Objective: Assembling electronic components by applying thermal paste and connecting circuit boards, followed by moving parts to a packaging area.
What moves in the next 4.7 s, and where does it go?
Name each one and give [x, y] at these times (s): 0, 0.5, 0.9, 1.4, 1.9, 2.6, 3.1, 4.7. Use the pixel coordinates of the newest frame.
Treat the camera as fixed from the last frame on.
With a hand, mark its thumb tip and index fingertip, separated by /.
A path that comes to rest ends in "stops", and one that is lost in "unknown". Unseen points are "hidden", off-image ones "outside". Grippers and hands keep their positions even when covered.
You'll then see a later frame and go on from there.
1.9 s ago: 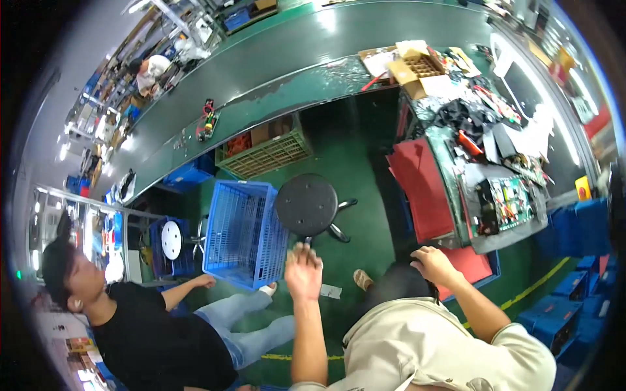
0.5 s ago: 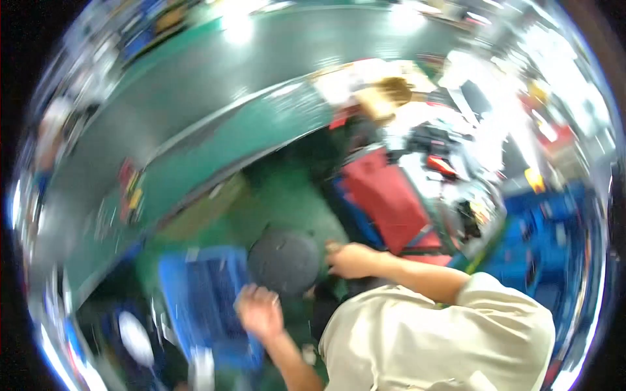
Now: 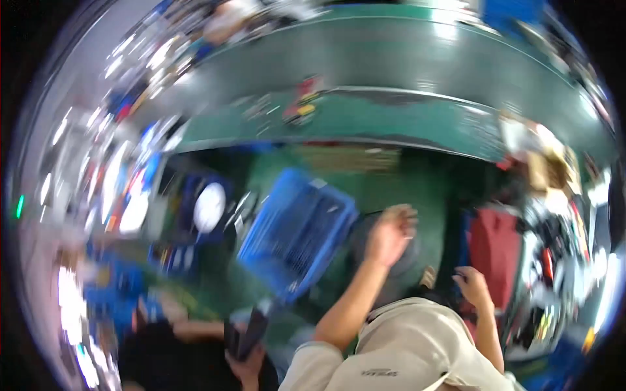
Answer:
black cloth with white stains: [558, 230] [558, 230] [558, 230] [558, 230] [558, 230] [558, 230] [568, 240] [590, 239]
black rag: [538, 217] [538, 217] [538, 217] [538, 217] [538, 217] [538, 217] [538, 217] [560, 217]
left hand: [387, 213]/[399, 211] [339, 275]/[352, 269] [388, 221]/[405, 221] [477, 199]/[490, 203] [478, 200]/[486, 208] [528, 216]/[530, 229] [522, 178]/[527, 189] [556, 163]/[566, 180]
right hand: [455, 276]/[456, 268] [567, 200]/[563, 197] [499, 243]/[497, 235] [517, 265]/[518, 261] [506, 257]/[508, 257] [542, 264]/[540, 265] [570, 255]/[571, 256] [565, 223]/[562, 221]

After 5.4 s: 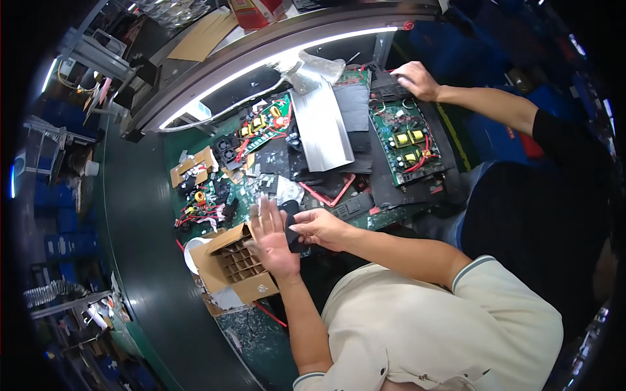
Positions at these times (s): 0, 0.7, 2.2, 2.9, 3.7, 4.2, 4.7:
dark gray metal casing: [321, 125] [321, 125] [321, 125] [321, 125] [328, 140] [351, 162] [354, 194]
black rag: [294, 225] [298, 220] [319, 218] stops
left hand: [240, 242]/[254, 205] [230, 251]/[244, 211] [257, 195]/[258, 187] [279, 167]/[271, 159] [299, 182]/[300, 175] [317, 214]/[309, 206] [317, 240]/[297, 227]
right hand: [293, 224]/[288, 222] [301, 211]/[294, 212] [326, 223]/[322, 222] [357, 197]/[351, 200] [364, 183]/[360, 175] [345, 202]/[345, 171] [347, 223]/[340, 193]

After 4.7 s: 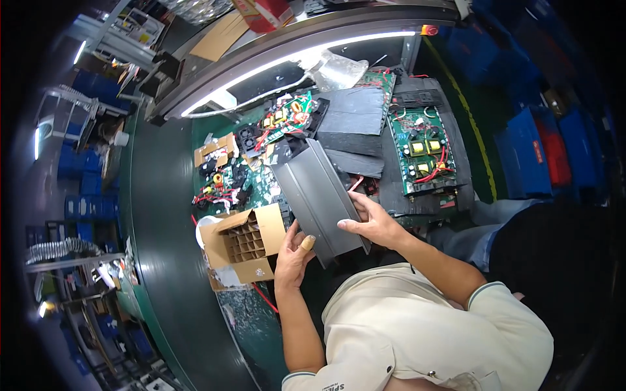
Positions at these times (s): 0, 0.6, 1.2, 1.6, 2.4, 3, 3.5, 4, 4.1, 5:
dark gray metal casing: [321, 200] [349, 211] [365, 213] [352, 209] [361, 193] [322, 205] [220, 287] [216, 329] [213, 323] [263, 316]
left hand: [312, 236]/[299, 221] [342, 242]/[308, 224] [358, 236]/[322, 219] [368, 237]/[322, 218] [356, 225]/[330, 206] [314, 231]/[287, 215] [243, 289]/[234, 284] [232, 331]/[236, 316] [223, 324]/[230, 308] [227, 259]/[246, 245]
right hand: [341, 224]/[342, 194] [367, 214]/[353, 198] [381, 211]/[365, 200] [378, 210]/[364, 202] [381, 201]/[372, 190] [380, 191]/[370, 170] [322, 204]/[300, 252] [385, 167]/[357, 191] [356, 193]/[336, 208] [280, 280]/[272, 246]

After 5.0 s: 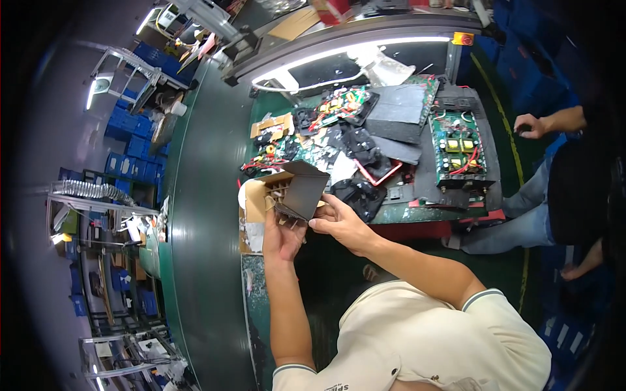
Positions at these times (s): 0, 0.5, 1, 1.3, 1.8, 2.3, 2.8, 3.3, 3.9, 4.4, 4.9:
dark gray metal casing: [299, 192] [345, 164] [373, 139] [418, 120] [473, 130] [451, 149] [412, 167] [429, 172] [329, 265] [341, 240] [357, 190]
left hand: [268, 200]/[287, 196] [307, 172]/[320, 171] [345, 150]/[347, 144] [398, 143]/[372, 123] [483, 172]/[448, 137] [468, 198]/[439, 164] [431, 196]/[405, 186] [450, 197]/[417, 191] [323, 289]/[313, 274] [329, 266]/[325, 248] [325, 214]/[328, 201]
right hand: [312, 221]/[312, 195] [358, 195]/[353, 173] [389, 200]/[379, 165] [457, 190]/[456, 155] [493, 184]/[489, 180] [480, 198]/[478, 190] [455, 189]/[450, 182] [465, 199]/[459, 187] [460, 190]/[430, 207] [439, 209]/[417, 224] [408, 211]/[396, 212]

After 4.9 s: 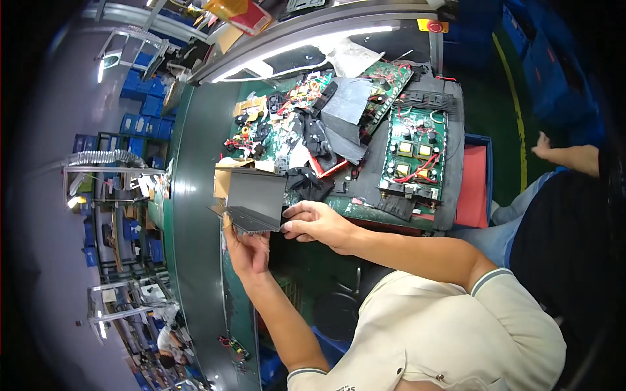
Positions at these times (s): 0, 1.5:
dark gray metal casing: [252, 200] [282, 167]
left hand: [225, 217]/[237, 204] [244, 181]/[258, 170]
right hand: [289, 225]/[288, 221] [308, 203]/[301, 195]

